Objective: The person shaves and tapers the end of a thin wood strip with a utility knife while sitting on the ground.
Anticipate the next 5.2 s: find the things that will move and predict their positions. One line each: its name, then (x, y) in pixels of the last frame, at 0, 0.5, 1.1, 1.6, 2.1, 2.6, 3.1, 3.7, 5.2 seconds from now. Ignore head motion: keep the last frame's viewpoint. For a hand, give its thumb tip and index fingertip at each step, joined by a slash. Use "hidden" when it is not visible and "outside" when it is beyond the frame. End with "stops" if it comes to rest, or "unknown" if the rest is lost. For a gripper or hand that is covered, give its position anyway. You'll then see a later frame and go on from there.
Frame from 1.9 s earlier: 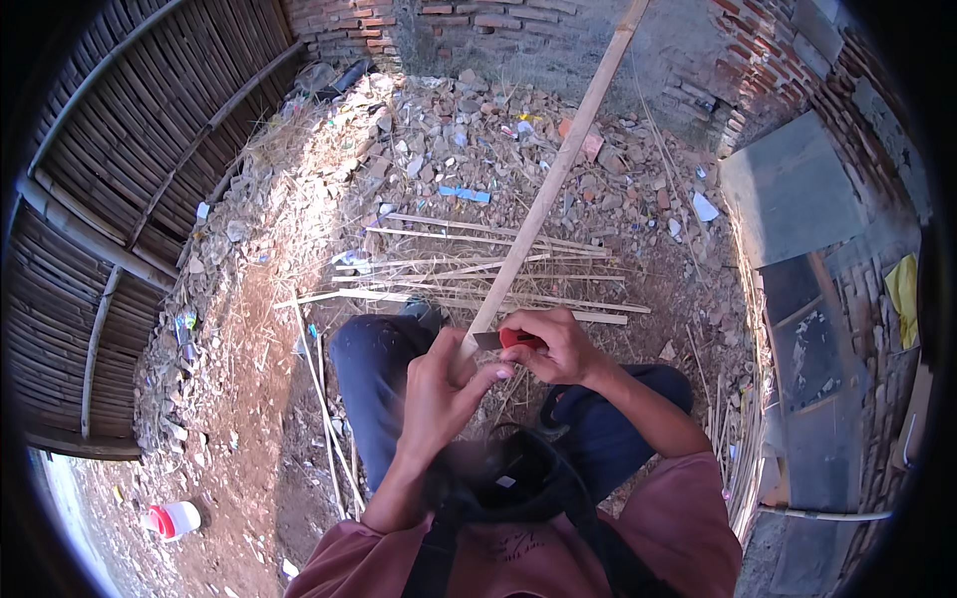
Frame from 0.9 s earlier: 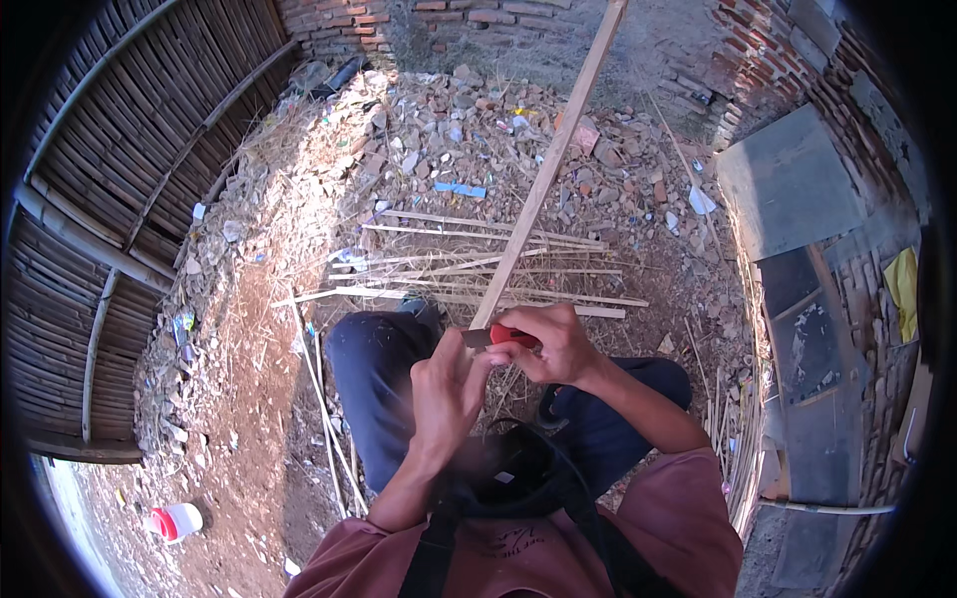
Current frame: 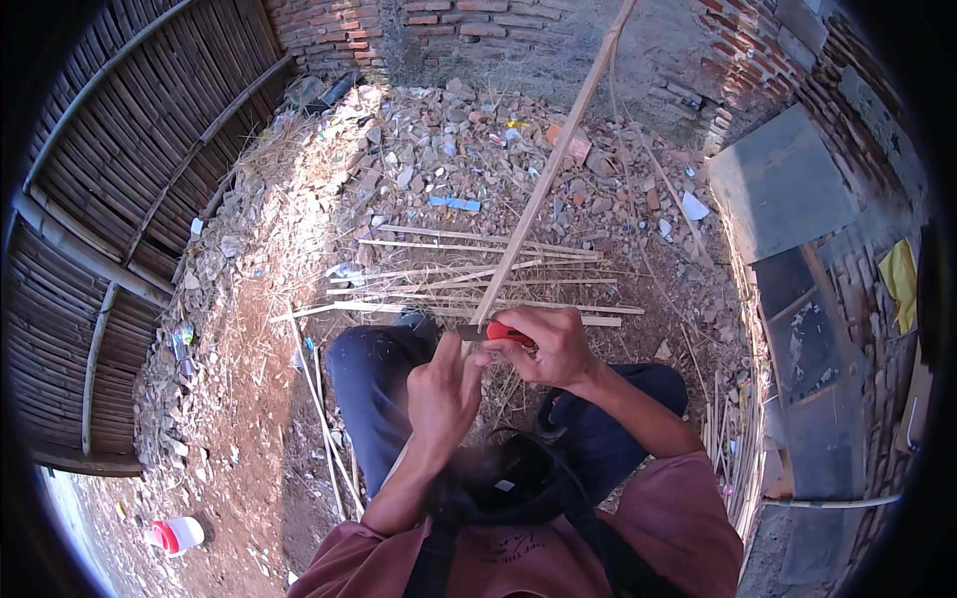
long thin wood strip: (531, 212) (538, 206) (534, 209) (536, 212) (538, 216) (542, 217) (540, 219) (521, 220) (553, 256)
red utility knife: (504, 332) (511, 325) (510, 328) (544, 279) (518, 334) (509, 348) (508, 349) (501, 339) (618, 185)
left hand: (488, 348)/(465, 357) (485, 345)/(469, 350) (485, 346)/(467, 352) (463, 372)/(462, 385) (495, 371)/(477, 369) (500, 367)/(478, 349) (495, 367)/(481, 356) (489, 351)/(473, 365) (471, 427)/(459, 429)
right hand: (490, 344)/(497, 326) (497, 338)/(503, 320) (495, 336)/(503, 319) (528, 288)/(538, 274) (504, 348)/(506, 324) (497, 366)/(494, 338) (497, 367)/(493, 341) (491, 352)/(492, 330) (606, 186)/(606, 177)

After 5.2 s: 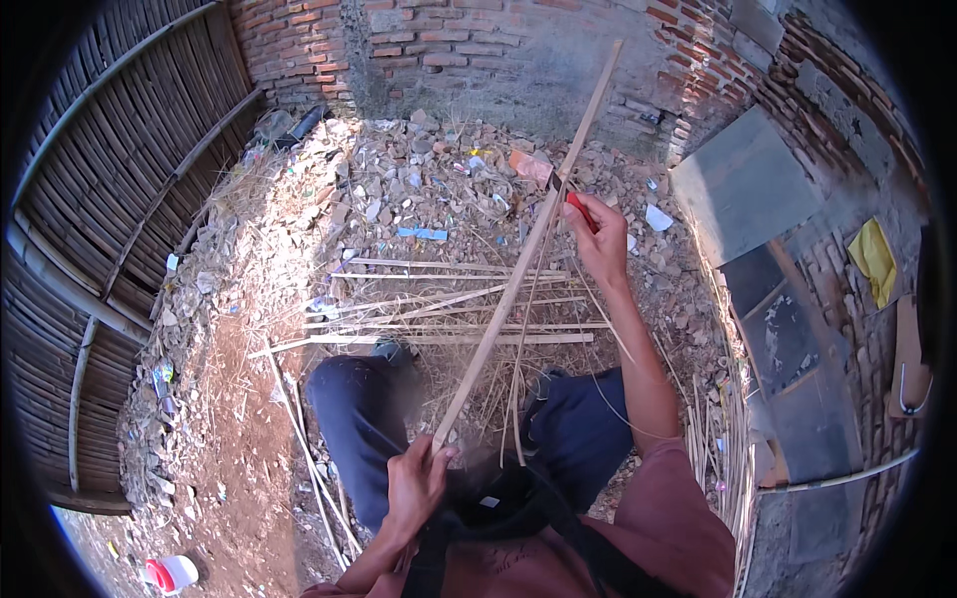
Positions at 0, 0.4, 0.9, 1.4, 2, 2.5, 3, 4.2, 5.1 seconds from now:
long thin wood strip: (517, 277) (519, 271) (495, 258) (491, 258) (485, 271) (479, 281) (479, 288) (488, 299) (502, 312)
red utility knife: (576, 203) (580, 195) (533, 210) (525, 244) (521, 258) (511, 271) (508, 280) (516, 292) (537, 296)
bunch of thin wood shavings: (519, 359) (520, 349) (491, 347) (475, 370) (477, 383) (435, 407) hidden (435, 386) (419, 399)
left hand: (452, 445)/(440, 448) (444, 444)/(425, 431) (494, 265)/(511, 273) (482, 278)/(492, 302) (508, 306)/(487, 286) (486, 287)/(470, 291) (445, 258)/(475, 313) (502, 307)/(478, 317) (499, 300)/(495, 347)
right hand: (564, 206)/(564, 197) (571, 203)/(565, 202) (529, 218)/(523, 213) (511, 252)/(516, 242) (512, 268)/(517, 247) (506, 280)/(506, 255) (507, 290)/(506, 272) (521, 297)/(520, 289) (530, 306)/(528, 301)

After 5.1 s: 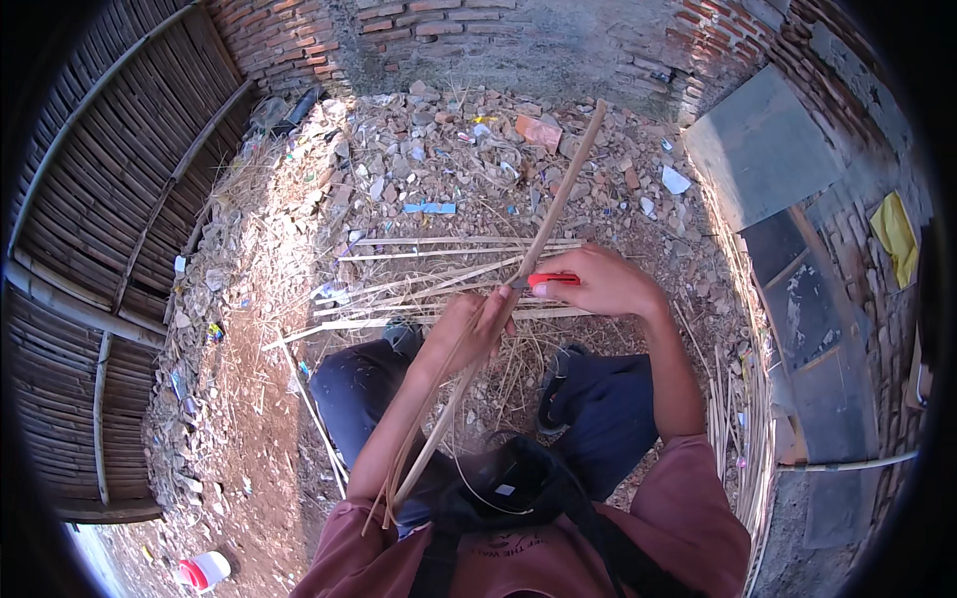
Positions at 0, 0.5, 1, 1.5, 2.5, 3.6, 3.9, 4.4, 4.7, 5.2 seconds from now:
long thin wood strip: (510, 299) (512, 302) (514, 297) (516, 295) (514, 288) (519, 296) (517, 298) (524, 303) (531, 300) (547, 291)
red utility knife: (547, 280) (561, 294) (555, 222) (549, 234) (535, 243) (550, 258) (545, 260) (554, 265) (567, 254) (655, 177)
bunch of thin wood shavings: (426, 396) (404, 373) (381, 348) (416, 328) (395, 227) (433, 196) (424, 203) (360, 198) (455, 237) hidden
left hand: (506, 286)/(505, 335) (477, 273)/(510, 347) (481, 279)/(500, 343) (499, 303)/(506, 279) (471, 267)/(489, 284) (457, 260)/(478, 292) (455, 254)/(476, 283) (382, 237)/(410, 259) (433, 254)/(454, 266) (457, 431)/(484, 414)
right hand: (540, 293)/(539, 285) (557, 312)/(546, 299) (533, 234)/(543, 214) (530, 242)/(544, 229) (516, 253)/(530, 244) (506, 265)/(524, 274) (503, 267)/(521, 276) (508, 269)/(530, 279) (519, 253)/(542, 268) (607, 160)/(617, 191)

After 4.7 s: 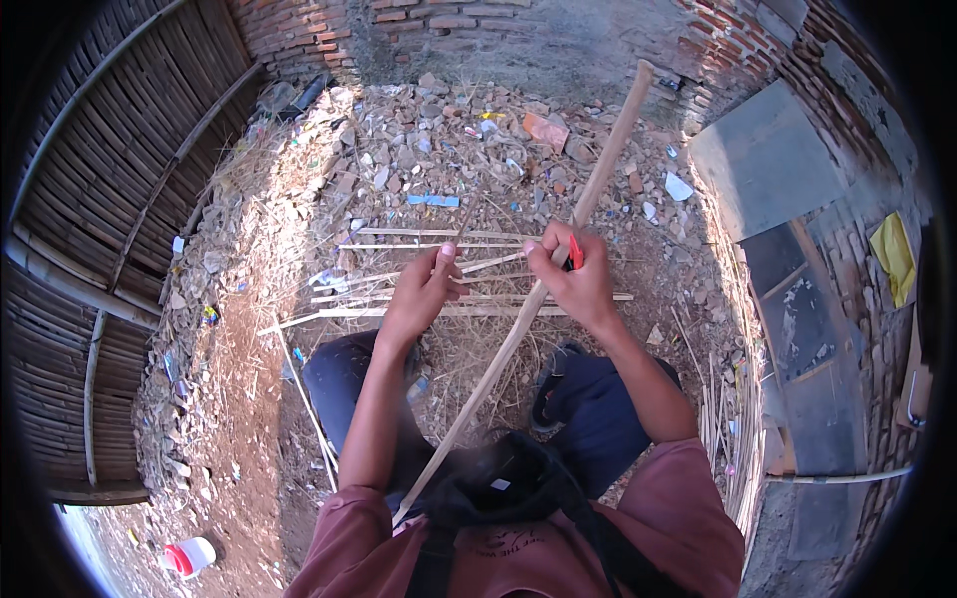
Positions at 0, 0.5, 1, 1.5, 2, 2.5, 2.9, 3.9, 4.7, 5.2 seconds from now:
long thin wood strip: (537, 295) (553, 287) (486, 298) (507, 289) (506, 269) (476, 237) (459, 235) (466, 233) (503, 245) (475, 236)
red utility knife: (574, 251) (664, 181) (655, 178) (625, 185) (624, 185) (486, 328) (465, 346) (473, 328) (560, 228) (473, 337)
left hand: (440, 245)/(460, 258) (457, 422)/(483, 408) (444, 374)/(453, 367) (466, 382)/(464, 357) (450, 390)/(456, 385) (463, 375)/(457, 355) (458, 361)/(434, 350) (453, 359)/(433, 352) (450, 391)/(439, 386) (427, 367)/(437, 357)
right hand: (528, 248)/(549, 264) (618, 162)/(626, 193) (623, 164)/(645, 151) (590, 179)/(610, 151) (596, 177)/(611, 158) (473, 346)/(475, 319) (463, 363)/(461, 338) (469, 342)/(466, 317) (543, 235)/(548, 218) (463, 354)/(470, 330)

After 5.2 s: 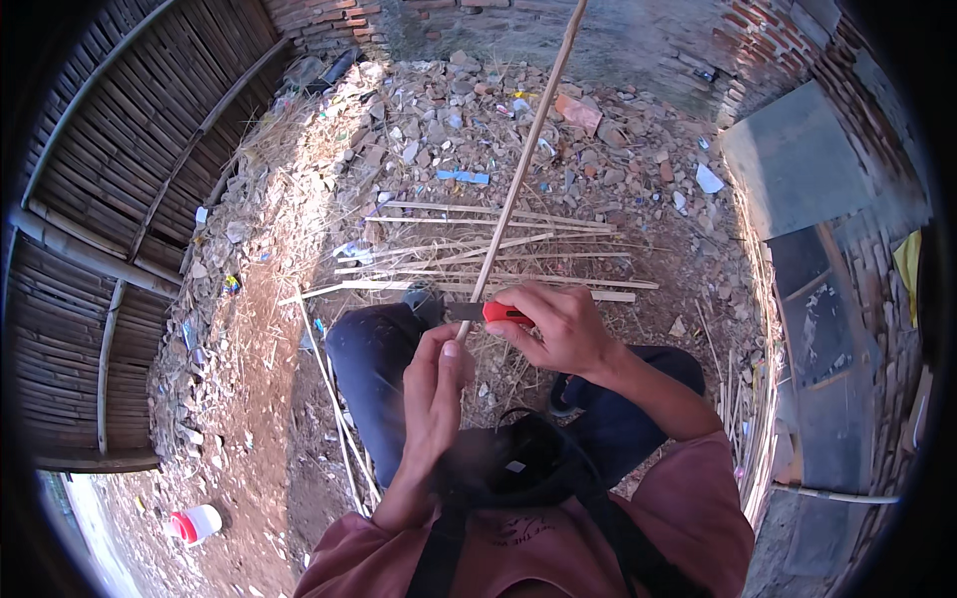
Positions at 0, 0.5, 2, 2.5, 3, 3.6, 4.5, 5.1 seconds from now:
long thin wood strip: (507, 209) (503, 206) (557, 246) (517, 211) (514, 212) (507, 213) (514, 212) (504, 211)
red utility knife: (501, 312) (493, 325) (632, 161) (514, 310) (498, 344) (496, 343) (545, 284) (497, 341)
left hand: (451, 341)/(462, 331) (473, 342)/(448, 333) (467, 393)/(454, 396) (472, 359)/(447, 340) (488, 364)/(450, 336) (483, 359)/(444, 347) (487, 358)/(453, 343) (486, 360)/(444, 347)
right hand: (489, 329)/(498, 305) (486, 338)/(496, 317) (626, 163)/(623, 165) (497, 328)/(513, 307) (487, 360)/(497, 338) (481, 364)/(496, 343) (522, 300)/(538, 284) (487, 359)/(493, 338)

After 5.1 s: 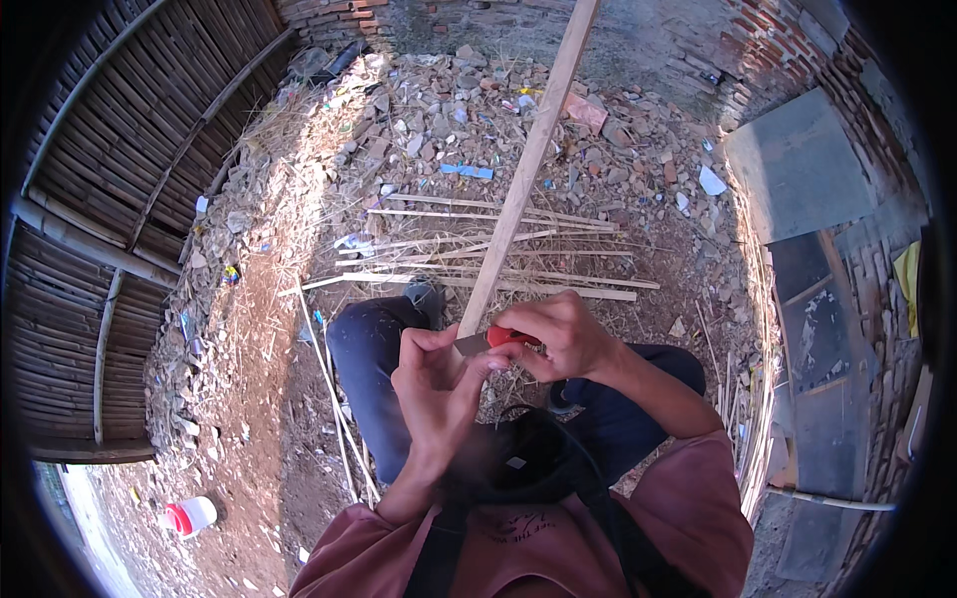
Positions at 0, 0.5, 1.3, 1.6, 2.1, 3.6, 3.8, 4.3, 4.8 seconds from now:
long thin wood strip: (514, 206) (513, 205) (523, 206) (523, 212) (550, 236) (504, 208) stops
red utility knife: (504, 336) (502, 326) (549, 257) (559, 235) (627, 153) (517, 298) (495, 334) stops
left hand: (493, 355)/(450, 341) (488, 339)/(448, 340) (477, 356)/(449, 357) (470, 370)/(443, 371) (466, 410)/(439, 411) (476, 367)/(445, 343) (482, 360)/(446, 333) (477, 361)/(444, 343) (471, 355)/(438, 343)
right hand: (493, 355)/(500, 333) (489, 339)/(497, 322) (532, 265)/(545, 254) (542, 245)/(551, 232) (615, 155)/(616, 160) (502, 316)/(507, 294) (484, 351)/(493, 329) (480, 355)/(490, 336) (479, 349)/(487, 336)

